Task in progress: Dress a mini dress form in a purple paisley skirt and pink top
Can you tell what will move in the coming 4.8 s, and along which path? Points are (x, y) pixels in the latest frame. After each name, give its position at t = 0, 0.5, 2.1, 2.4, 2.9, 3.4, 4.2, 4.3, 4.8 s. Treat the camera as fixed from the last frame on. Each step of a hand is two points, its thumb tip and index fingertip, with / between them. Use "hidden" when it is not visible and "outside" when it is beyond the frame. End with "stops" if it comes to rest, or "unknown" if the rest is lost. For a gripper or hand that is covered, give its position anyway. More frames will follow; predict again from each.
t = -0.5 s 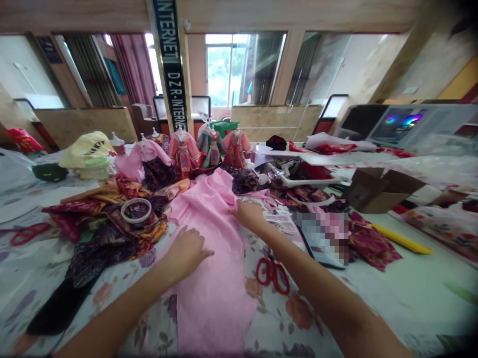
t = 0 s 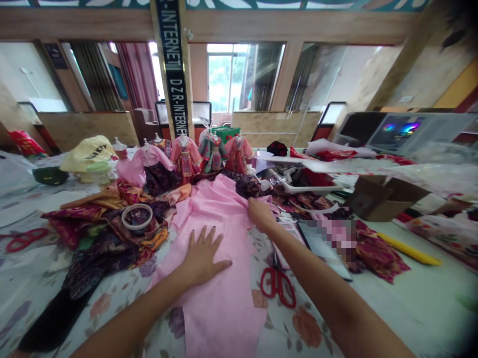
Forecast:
light peach fabric piece: (179, 193) (179, 193) (186, 187) (192, 148) (234, 202) (241, 224) (135, 191) (136, 196) (133, 198)
left hand: (230, 263)/(223, 235) (206, 221)/(204, 209) (181, 181)/(184, 182) (175, 125)/(179, 122) (223, 170)/(220, 175) (244, 231)/(248, 219) (126, 189)/(131, 177) (138, 200)/(138, 187) (160, 206)/(160, 209)
right hand: (249, 207)/(252, 204) (212, 248)/(219, 226) (225, 251)/(222, 230) (227, 248)/(224, 228) (232, 222)/(234, 218) (236, 220)/(232, 209) (218, 247)/(214, 224) (210, 249)/(205, 225) (199, 231)/(204, 216)

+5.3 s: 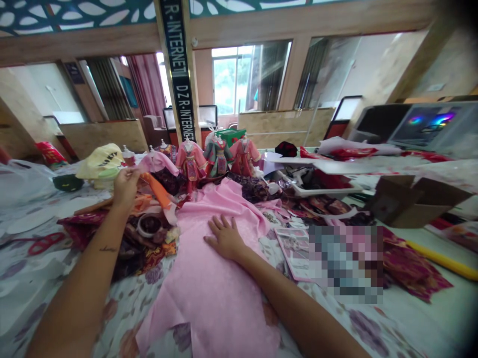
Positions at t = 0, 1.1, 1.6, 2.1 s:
orange fabric with purple trim: hidden (237, 277) (238, 288) (229, 241)
right hand: (206, 238)/(209, 222) (261, 246)/(259, 242) (257, 234)/(250, 229) (268, 217)/(259, 218)

